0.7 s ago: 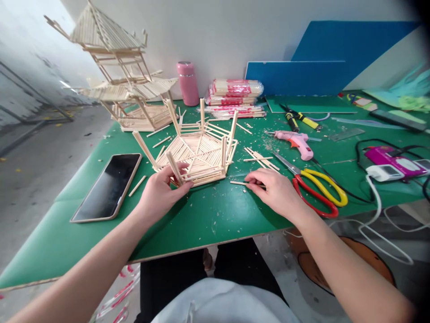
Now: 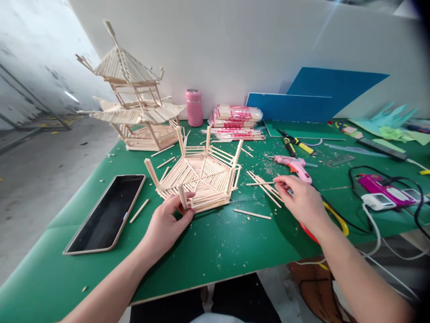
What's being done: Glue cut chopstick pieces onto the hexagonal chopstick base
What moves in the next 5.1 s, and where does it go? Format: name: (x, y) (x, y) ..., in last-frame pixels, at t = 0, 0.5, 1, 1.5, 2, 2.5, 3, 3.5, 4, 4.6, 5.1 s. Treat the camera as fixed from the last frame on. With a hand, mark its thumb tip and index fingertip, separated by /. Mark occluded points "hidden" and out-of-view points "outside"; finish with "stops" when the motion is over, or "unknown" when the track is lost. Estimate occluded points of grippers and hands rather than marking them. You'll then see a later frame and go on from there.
hexagonal chopstick base with upright posts: (200, 178) (197, 178) (195, 176) (190, 171) (189, 171) (192, 174) (190, 176) (190, 176) (190, 176) (197, 179) (194, 180)
short cut chopstick piece: (203, 142) (203, 142) (203, 142) (203, 142) (223, 147) (246, 154) (258, 172) (222, 234) (220, 244) (198, 221) (188, 214)
left hand: (180, 209)/(180, 197) (181, 211)/(180, 200) (179, 211)/(179, 201) (176, 212)/(178, 198) (175, 212)/(177, 199) (177, 211)/(179, 201) (156, 229)/(155, 208) (208, 239)/(216, 256) (212, 238)/(214, 250) (182, 232)/(186, 232) (170, 225)/(176, 225)
right hand: (264, 188)/(258, 184) (251, 183)/(247, 187) (239, 159)/(236, 159) (197, 142)/(196, 137) (202, 152)/(201, 148) (231, 158)/(232, 157) (243, 168)/(242, 174) (209, 222)/(205, 231) (208, 225)/(206, 233) (218, 201)/(215, 185) (211, 200)/(210, 195)

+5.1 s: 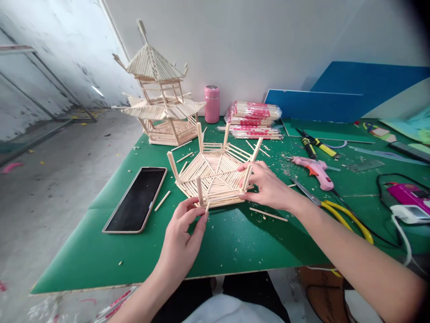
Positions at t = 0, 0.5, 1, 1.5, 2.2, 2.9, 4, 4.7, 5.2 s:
hexagonal chopstick base with upright posts: (214, 177) (202, 162) (198, 152) (197, 149) (206, 153) (208, 154) stops
short cut chopstick piece: (207, 208) (203, 184) (199, 153) (199, 150) (203, 146) (207, 148) (212, 147) stops
left hand: (192, 217)/(196, 217) (187, 195)/(191, 202) (183, 162)/(188, 170) (184, 159)/(186, 165) (185, 149)/(188, 160) (190, 150)/(194, 160) (195, 151)/(198, 158) (198, 151)/(201, 158) (199, 148)/(202, 155)
right hand: (228, 197)/(227, 192) (211, 178)/(212, 175) (201, 163)/(200, 163) (197, 157)/(198, 158) (197, 158)/(201, 161) (201, 161)/(199, 161) (201, 167)/(202, 161) (203, 165)/(203, 161) (208, 163)/(211, 160)

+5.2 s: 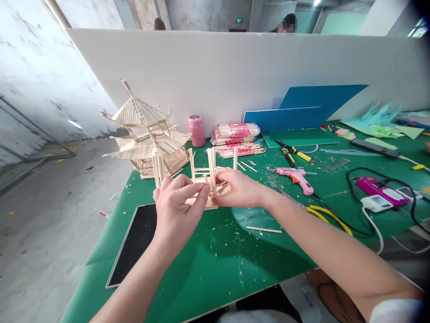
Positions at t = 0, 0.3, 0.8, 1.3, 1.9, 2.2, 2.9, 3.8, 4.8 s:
left hand: (192, 188)/(196, 192) (193, 188)/(196, 193) (193, 189)/(196, 194) (189, 190)/(194, 193) (189, 191)/(192, 188) (190, 189)/(191, 185) (171, 202)/(179, 199) (195, 190)/(198, 201) (193, 186)/(199, 178)

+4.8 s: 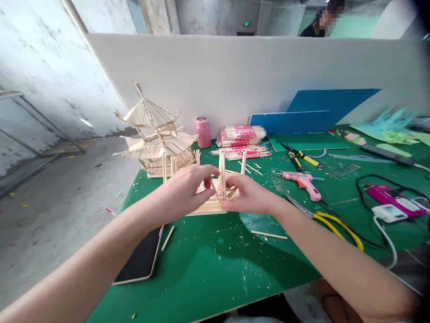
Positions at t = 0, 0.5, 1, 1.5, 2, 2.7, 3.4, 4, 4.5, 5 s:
left hand: (201, 188)/(206, 180) (204, 183)/(204, 189) (204, 182)/(203, 191) (203, 182)/(204, 191) (204, 182)/(205, 191) (204, 183)/(206, 190) stops

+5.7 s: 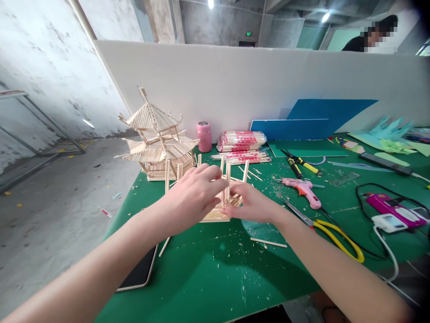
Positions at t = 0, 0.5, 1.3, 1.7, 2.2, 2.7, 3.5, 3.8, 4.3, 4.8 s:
left hand: (205, 197)/(214, 191) (207, 201)/(214, 203) (205, 200)/(207, 204) (203, 199)/(207, 203) (185, 170)/(190, 178) (193, 184)/(192, 190) (187, 177)/(186, 184) (193, 185)/(192, 192) (190, 183)/(189, 190) (189, 179)/(189, 188)

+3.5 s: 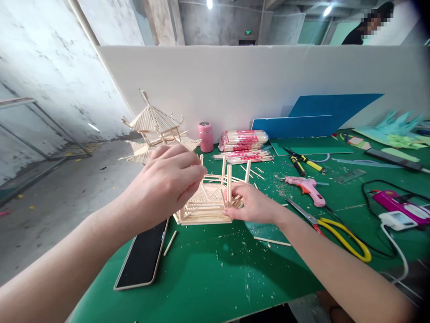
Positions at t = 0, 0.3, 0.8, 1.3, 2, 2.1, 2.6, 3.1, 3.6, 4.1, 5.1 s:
hexagonal chopstick base with upright posts: (210, 198) (211, 199) (211, 199) (210, 199) (205, 203) (204, 204) (203, 205) (203, 204) (206, 203) (215, 203) (216, 202)
left hand: (188, 176)/(188, 184) (194, 184)/(193, 191) (192, 182)/(191, 189) (190, 179)/(191, 187) (167, 235)/(174, 231) (168, 237)/(174, 233) (169, 235)/(174, 232) (173, 235)/(176, 234) (167, 231)/(175, 227) (204, 213)/(213, 215) (207, 209)/(205, 218)
right hand: (212, 213)/(214, 210) (212, 213)/(213, 210) (212, 214)/(214, 210) (212, 214)/(213, 210) (216, 223)/(215, 217) (216, 223)/(214, 218) (217, 228)/(213, 219) (215, 228)/(217, 224) (215, 227)/(217, 223) (213, 224)/(213, 219) (215, 222)/(219, 221)

